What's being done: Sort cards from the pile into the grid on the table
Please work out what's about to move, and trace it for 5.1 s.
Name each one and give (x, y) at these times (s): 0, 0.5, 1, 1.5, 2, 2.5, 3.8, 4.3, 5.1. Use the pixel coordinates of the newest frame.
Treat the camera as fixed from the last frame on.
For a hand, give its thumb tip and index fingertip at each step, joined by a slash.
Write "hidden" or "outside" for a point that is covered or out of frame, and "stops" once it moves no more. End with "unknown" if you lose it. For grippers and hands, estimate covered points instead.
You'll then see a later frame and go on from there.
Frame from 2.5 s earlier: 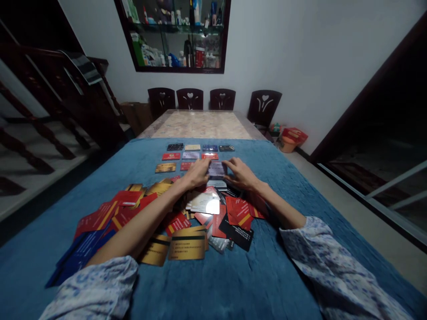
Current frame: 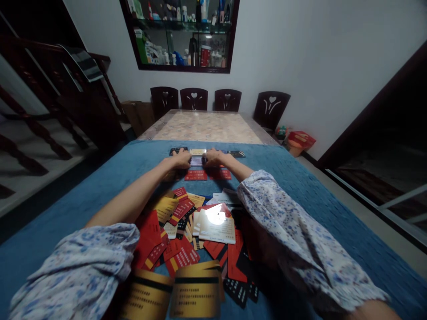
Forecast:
left hand: (187, 167)/(191, 164) (186, 168)/(190, 163) (187, 166)/(191, 163) (191, 172)/(196, 170) (206, 185)/(212, 183) (216, 201)/(222, 201) (216, 204)/(228, 201) (225, 201)/(233, 200) (223, 194)/(227, 196)
right hand: (205, 167)/(204, 162) (205, 167)/(205, 163) (206, 166)/(204, 159) (215, 170)/(210, 167) (229, 182)/(223, 181) (234, 195)/(229, 195) (240, 207)/(234, 197) (250, 202)/(241, 194) (244, 193)/(238, 194)

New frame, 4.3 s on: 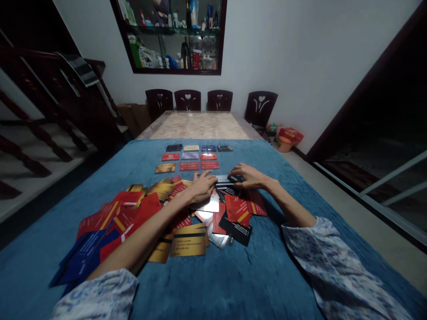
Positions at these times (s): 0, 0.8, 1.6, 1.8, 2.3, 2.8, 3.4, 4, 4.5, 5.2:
silver-grey card: (223, 180) (220, 179) (219, 176) (220, 176) (220, 176) (219, 175) (219, 172) (218, 172) (215, 170) (201, 162)
left hand: (213, 185)/(220, 184) (211, 179)/(215, 181) (207, 179)/(214, 173) (206, 180)/(215, 171) (206, 180)/(214, 171) (205, 178)/(213, 170) (207, 179)/(214, 168) (206, 178)/(214, 168) (205, 177)/(209, 171) (191, 169)/(195, 165)
right hand: (234, 185)/(227, 180) (227, 177)/(223, 179) (228, 177)/(220, 172) (228, 179)/(220, 171) (228, 181)/(219, 170) (228, 180)/(219, 167) (228, 177)/(219, 165) (227, 178)/(220, 167) (224, 178)/(217, 167) (211, 169)/(207, 162)

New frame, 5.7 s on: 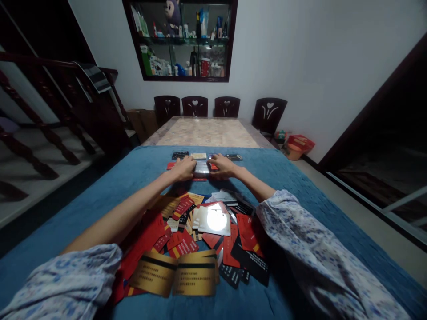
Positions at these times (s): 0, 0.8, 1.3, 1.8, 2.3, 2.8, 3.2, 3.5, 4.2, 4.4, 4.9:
right hand: (210, 174)/(207, 166) (204, 170)/(203, 166) (205, 170)/(204, 168) (204, 170)/(204, 166) (212, 168)/(208, 163) (226, 170)/(224, 173) (245, 184)/(244, 187) (258, 196)/(256, 198) (281, 207)/(277, 209) (281, 209)/(276, 211) (273, 218)/(274, 216)

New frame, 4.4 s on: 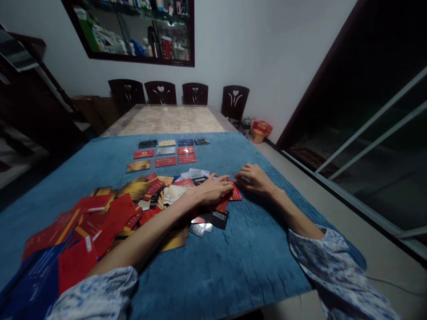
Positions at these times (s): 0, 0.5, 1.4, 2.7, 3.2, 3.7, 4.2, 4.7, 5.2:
red card with yellow stripe: (234, 191) (230, 187) (229, 186) (229, 179) (228, 177) (227, 176) (223, 172) (220, 169) (207, 164)
left hand: (223, 192)/(229, 196) (221, 189)/(231, 189) (220, 186)/(225, 187) (215, 181)/(225, 177) (215, 181)/(224, 172) (214, 180)/(222, 174) (209, 176)/(220, 166) (206, 177)/(215, 164) (194, 170)/(201, 160)
right hand: (238, 179)/(235, 181) (232, 187)/(234, 185) (232, 192)/(230, 186) (237, 177)/(232, 177) (237, 176)/(230, 173) (235, 181)/(226, 172) (231, 179)/(224, 166) (223, 178)/(224, 164) (214, 171)/(210, 159)

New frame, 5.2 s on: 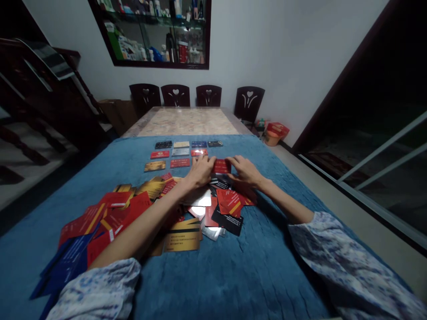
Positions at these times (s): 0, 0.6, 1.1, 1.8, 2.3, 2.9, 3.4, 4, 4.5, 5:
red card with yellow stripe: (222, 166) (205, 159) (199, 156) (198, 156) (198, 157) (200, 159) (203, 162) stops
left hand: (208, 171)/(215, 162) (196, 167)/(200, 160) (193, 166)/(196, 163) (193, 167)/(195, 165) (192, 166)/(195, 166) (193, 167)/(198, 162) (194, 167)/(198, 165) (203, 167)/(209, 163) (223, 180)/(234, 176) (233, 191)/(249, 186)
right hand: (227, 173)/(224, 161) (213, 166)/(210, 158) (208, 165)/(206, 158) (208, 166)/(207, 161) (210, 165)/(208, 163) (211, 164)/(206, 161) (213, 163)/(208, 157) (229, 167)/(222, 163) (245, 178)/(239, 178) (250, 187)/(246, 189)

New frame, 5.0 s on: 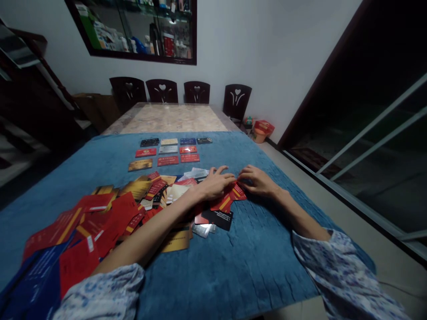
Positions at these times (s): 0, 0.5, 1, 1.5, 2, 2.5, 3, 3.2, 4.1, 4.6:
red card with yellow stripe: (234, 189) (232, 189) (231, 188) (231, 188) (229, 183) (229, 176) (230, 175) (229, 175) (226, 174) (223, 171)
left hand: (222, 187)/(238, 182) (225, 188)/(230, 188) (224, 188)/(225, 187) (225, 190)/(223, 189) (224, 182)/(221, 187) (219, 177)/(223, 178) (216, 174)/(227, 171) (217, 174)/(226, 171) (213, 175)/(223, 167) (211, 178)/(219, 164)
right hand: (239, 182)/(236, 185) (235, 185)/(231, 184) (234, 193)/(229, 185) (234, 190)/(229, 185) (235, 182)/(230, 183) (238, 175)/(231, 175) (240, 173)/(233, 169) (238, 175)/(232, 170) (231, 180)/(227, 167) (228, 178)/(224, 165)

